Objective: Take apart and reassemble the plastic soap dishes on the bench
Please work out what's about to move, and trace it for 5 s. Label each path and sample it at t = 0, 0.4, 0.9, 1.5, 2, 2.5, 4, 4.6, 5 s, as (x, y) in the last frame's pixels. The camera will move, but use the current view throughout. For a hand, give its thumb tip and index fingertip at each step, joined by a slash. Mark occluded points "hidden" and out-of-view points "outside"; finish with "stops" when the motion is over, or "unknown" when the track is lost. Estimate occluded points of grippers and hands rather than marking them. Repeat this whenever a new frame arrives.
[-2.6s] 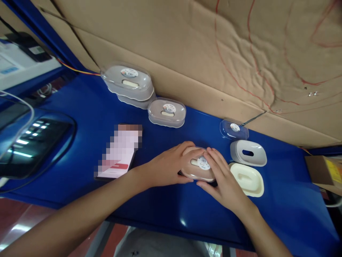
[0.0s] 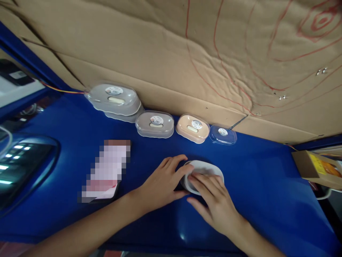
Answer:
light gray soap dish shell: (204, 176) (200, 179) (197, 177) (195, 180) (214, 155) (222, 144) (222, 137) stops
clear soap dish lid with sticker: (223, 134) (223, 134) (219, 152) (196, 176) (215, 152) (223, 142) (223, 134) stops
cream soap dish tray: (207, 178) (198, 177) (196, 176) hidden hidden hidden hidden hidden hidden
gray soap dish shell: (154, 126) (154, 126) (154, 126) (154, 126) (154, 126) (158, 131) (189, 182) (184, 172) (183, 164)
clear soap dish lid with sticker: (156, 122) (156, 122) (156, 122) (156, 122) (156, 122) (158, 127) (170, 146) stops
cream soap dish tray: hidden hidden hidden hidden hidden hidden hidden (186, 170) (184, 186)
left hand: (186, 191)/(193, 169) (186, 192)/(196, 168) (183, 192)/(194, 163) (185, 192)/(196, 161) (179, 165)/(181, 140) (164, 147)/(164, 132) (185, 201)/(197, 171) (186, 173)/(183, 163) (183, 171)/(180, 157)
right hand: (192, 196)/(189, 179) (217, 163)/(217, 148) (216, 163)/(219, 147) (198, 194)/(192, 177) (220, 171)/(217, 159) (225, 162)/(223, 154) (195, 199)/(190, 184) (200, 191)/(193, 181) (197, 196)/(193, 194)

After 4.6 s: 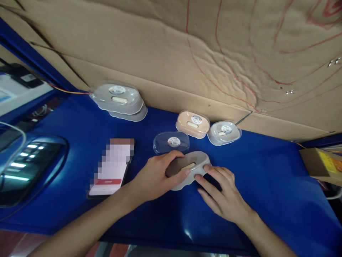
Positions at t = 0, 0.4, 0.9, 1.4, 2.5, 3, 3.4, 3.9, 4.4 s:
gray soap dish shell: (187, 170) (185, 162) (181, 155) (181, 161) (179, 157) (186, 161) (192, 177) (190, 170) (187, 168)
clear soap dish lid with sticker: (172, 143) (172, 143) (172, 143) (166, 138) (163, 136) (163, 136) (163, 136) (163, 136) (166, 136)
cream soap dish tray: (188, 168) (187, 183) (193, 192) (190, 196) (186, 191) (189, 184) (195, 190) (189, 169) (187, 167)
left hand: (189, 171)/(185, 160) (186, 168)/(183, 155) (176, 160)/(179, 150) (177, 157)/(173, 144) (179, 171)/(182, 153) (186, 175)/(187, 168) (184, 194)/(199, 174) (186, 185)/(193, 161) (166, 147)/(160, 130)
right hand: (203, 188)/(196, 178) (200, 193)/(196, 191) (196, 205)/(194, 197) (193, 200)/(186, 184) (196, 205)/(190, 188) (200, 191)/(201, 174) (200, 200)/(195, 171) (200, 187)/(191, 174) (203, 186)/(198, 179)

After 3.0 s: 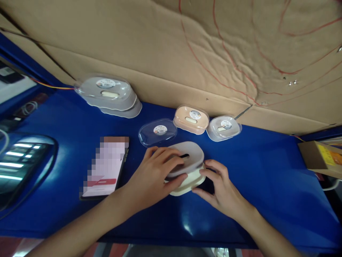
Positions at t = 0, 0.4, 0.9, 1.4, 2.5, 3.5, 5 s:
gray soap dish shell: (184, 158) (190, 175) (188, 167) (185, 166) (185, 162) (189, 164) (172, 149)
clear soap dish lid with sticker: (158, 132) (158, 132) (158, 132) (162, 133) (186, 158) (190, 161) (172, 145)
cream soap dish tray: (187, 181) (194, 188) (187, 166) (185, 165) hidden hidden hidden
left hand: (184, 173)/(185, 165) (183, 192)/(197, 171) (184, 183)/(191, 159) (163, 144)/(155, 127) (178, 177)/(187, 151) (183, 182)/(192, 149) (156, 159)/(168, 134)
right hand: (198, 188)/(200, 171) (199, 197)/(193, 168) (198, 184)/(190, 171) (201, 184)/(196, 176) (207, 175)/(192, 165) (206, 176)/(189, 166) (199, 174)/(199, 152)

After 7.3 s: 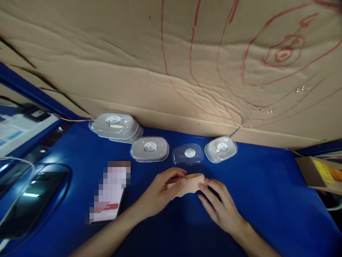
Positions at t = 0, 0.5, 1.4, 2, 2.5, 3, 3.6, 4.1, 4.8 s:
peach soap dish shell: (187, 184) (185, 179) (188, 183) (189, 186) (189, 186) (190, 186) (190, 187) (190, 186) (187, 196)
cream soap dish tray: hidden (177, 212) (175, 230) (176, 230) (175, 232) (177, 232) (177, 232) (179, 225) (188, 196)
left hand: (186, 179)/(187, 180) (185, 184)/(188, 178) (183, 179)/(190, 174) (191, 151)/(190, 144) (195, 151)/(196, 142) (192, 145)/(188, 140) (195, 169)/(201, 155) (167, 247)/(171, 209) (182, 211)/(172, 177)
right hand: (204, 197)/(199, 186) (198, 218)/(191, 217) (187, 241)/(187, 230) (189, 226)/(189, 224) (189, 226)/(189, 224) (196, 207)/(189, 201) (197, 207)/(187, 201) (198, 204)/(191, 201) (201, 218)/(191, 211)

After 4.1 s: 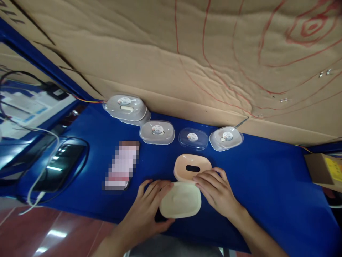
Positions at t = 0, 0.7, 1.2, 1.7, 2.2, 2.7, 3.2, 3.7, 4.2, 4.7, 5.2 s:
peach soap dish shell: (192, 168) (190, 176) (175, 185) (182, 182) (182, 174) (186, 173) (188, 141) (191, 142) stops
clear soap dish lid with sticker: (193, 139) (193, 139) (191, 148) (181, 179) (182, 172) (186, 170) (188, 139) stops
cream soap dish tray: (180, 200) (191, 176) (174, 184) hidden hidden hidden hidden hidden hidden hidden hidden
light gray soap dish shell: (226, 139) (226, 139) (226, 139) (226, 139) (226, 139) (226, 139) (226, 139) (217, 173) (197, 208) (201, 206) (207, 206)
clear soap dish lid with sticker: (227, 136) (227, 136) (227, 136) (227, 136) (227, 136) (227, 136) (227, 136) (219, 170) (221, 156) (226, 152) (226, 152)
cream soap dish tray: hidden hidden hidden hidden hidden hidden hidden hidden (196, 205) (201, 205) (200, 213)
left hand: (169, 216)/(174, 185) (185, 186)/(176, 159) (165, 192)/(159, 167) (159, 175)/(169, 164) (168, 169)/(169, 158) (173, 166)/(173, 156) (170, 165)/(165, 147) (188, 192)/(189, 168) (189, 237)/(196, 188) (195, 232)/(199, 185) (190, 223)/(197, 183)
right hand: (200, 184)/(193, 180) (201, 195)/(192, 188) (192, 158)/(192, 146) (191, 195)/(187, 174) (188, 189)/(184, 171) (193, 187)/(189, 169) (196, 154)/(191, 137) (217, 184)/(217, 158) (220, 167)/(220, 151) (205, 215)/(198, 188) (211, 222)/(203, 193)

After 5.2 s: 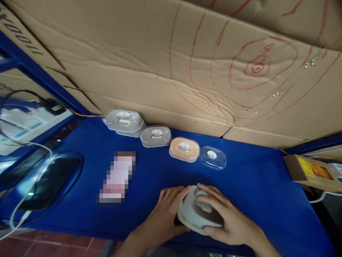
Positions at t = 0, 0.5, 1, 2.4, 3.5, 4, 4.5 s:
light gray soap dish shell: (201, 210) (212, 175) (221, 200) (181, 197) (185, 198) (189, 199) (201, 185)
clear soap dish lid with sticker: (213, 157) (213, 157) (213, 157) (205, 175) (188, 201) (188, 193) (200, 181)
cream soap dish tray: (196, 218) (190, 216) (176, 210) (182, 195) hidden hidden hidden
left hand: (186, 230)/(191, 187) (177, 237)/(184, 196) (162, 196)/(170, 187) (171, 189)/(175, 178) (180, 193)/(185, 176) (174, 181)/(185, 176) (181, 178)/(184, 163)
right hand: (206, 224)/(197, 197) (200, 220)/(197, 183) (190, 253)/(183, 201) (204, 187)/(206, 171) (190, 214)/(180, 208) (192, 217)/(186, 201) (203, 197)/(203, 180)

